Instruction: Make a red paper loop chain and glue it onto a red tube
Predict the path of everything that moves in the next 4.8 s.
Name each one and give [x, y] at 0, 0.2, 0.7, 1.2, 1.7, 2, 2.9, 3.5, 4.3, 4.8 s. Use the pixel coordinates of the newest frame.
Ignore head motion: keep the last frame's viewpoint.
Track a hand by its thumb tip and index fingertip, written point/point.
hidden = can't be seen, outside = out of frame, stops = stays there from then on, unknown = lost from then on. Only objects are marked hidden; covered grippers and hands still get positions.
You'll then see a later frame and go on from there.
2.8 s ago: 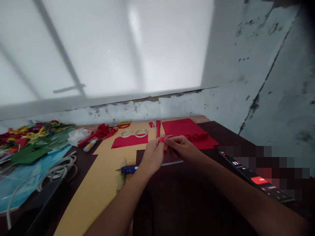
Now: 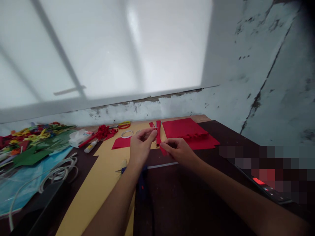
red paper strip: [159, 143] [160, 142] [168, 153] [169, 153] [170, 153] [172, 152] [168, 153] [170, 150] [170, 149] [168, 148]
left hand: [156, 131]/[155, 130] [155, 131]/[154, 131] [166, 140]/[165, 137] [165, 142]/[166, 140] [168, 142]/[167, 139] [167, 144]/[167, 143] [167, 141]/[166, 140] [168, 142]/[167, 140] [169, 143]/[167, 142] [167, 142]/[166, 142]
right hand: [160, 144]/[165, 152] [160, 144]/[164, 150] [167, 140]/[168, 138] [166, 143]/[168, 140] stops

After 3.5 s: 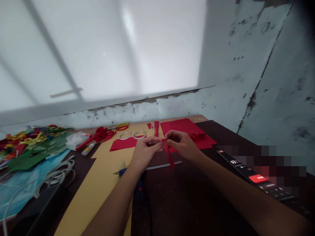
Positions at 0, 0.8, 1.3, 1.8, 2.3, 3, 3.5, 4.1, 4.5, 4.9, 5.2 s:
red paper strip: [167, 151] [167, 150] [165, 149] [165, 147] [164, 148] [163, 146] [166, 146] [164, 145] [165, 145] stops
left hand: [165, 143]/[164, 141] [166, 144]/[164, 143] [165, 143]/[163, 143] [164, 144]/[163, 143] [163, 144]/[163, 143] [163, 145]/[163, 145] stops

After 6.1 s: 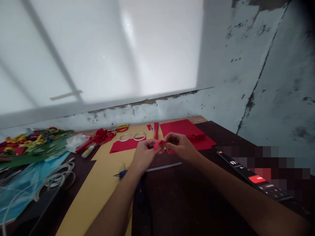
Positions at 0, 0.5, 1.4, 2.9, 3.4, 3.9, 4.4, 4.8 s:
left hand: [165, 146]/[164, 148] [162, 141]/[160, 136] [161, 142]/[168, 136] [163, 142]/[161, 142] [163, 141]/[163, 140] stops
right hand: [165, 146]/[166, 144] [166, 147]/[166, 144] [166, 141]/[167, 139] [167, 143]/[165, 141] [166, 144]/[166, 137] stops

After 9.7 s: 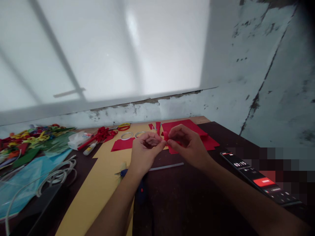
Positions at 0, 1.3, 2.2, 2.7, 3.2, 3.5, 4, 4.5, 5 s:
left hand: [167, 142]/[161, 141] [162, 139]/[163, 135] [160, 136]/[160, 135] [161, 137]/[163, 138] [166, 141]/[165, 138] [167, 141]/[165, 138] [163, 142]/[164, 140] stops
right hand: [168, 141]/[171, 137] [171, 135]/[171, 134] [167, 141]/[166, 139] [168, 142]/[167, 140] [171, 139]/[170, 137] [171, 139]/[171, 138] [170, 140]/[168, 139] stops

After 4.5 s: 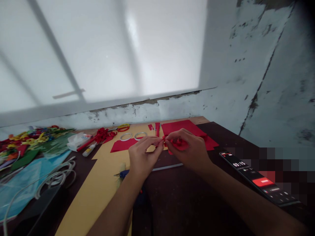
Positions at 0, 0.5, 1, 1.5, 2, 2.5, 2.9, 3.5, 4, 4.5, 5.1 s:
left hand: [162, 143]/[165, 142] [162, 144]/[165, 142] [162, 144]/[163, 142] [161, 144]/[162, 143] [161, 146]/[161, 148] [160, 145]/[161, 145] [162, 146]/[162, 149] [162, 142]/[159, 140] [161, 144]/[164, 143] [163, 145]/[167, 141] [168, 144]/[168, 142]
right hand: [169, 141]/[168, 140] [169, 142]/[167, 142] [168, 136]/[168, 134] [166, 141]/[167, 137] [164, 146]/[166, 141] [164, 144]/[167, 139] [163, 145]/[166, 140] [166, 141]/[168, 136] [165, 141]/[167, 136] [168, 137]/[169, 133] [169, 138]/[167, 130]

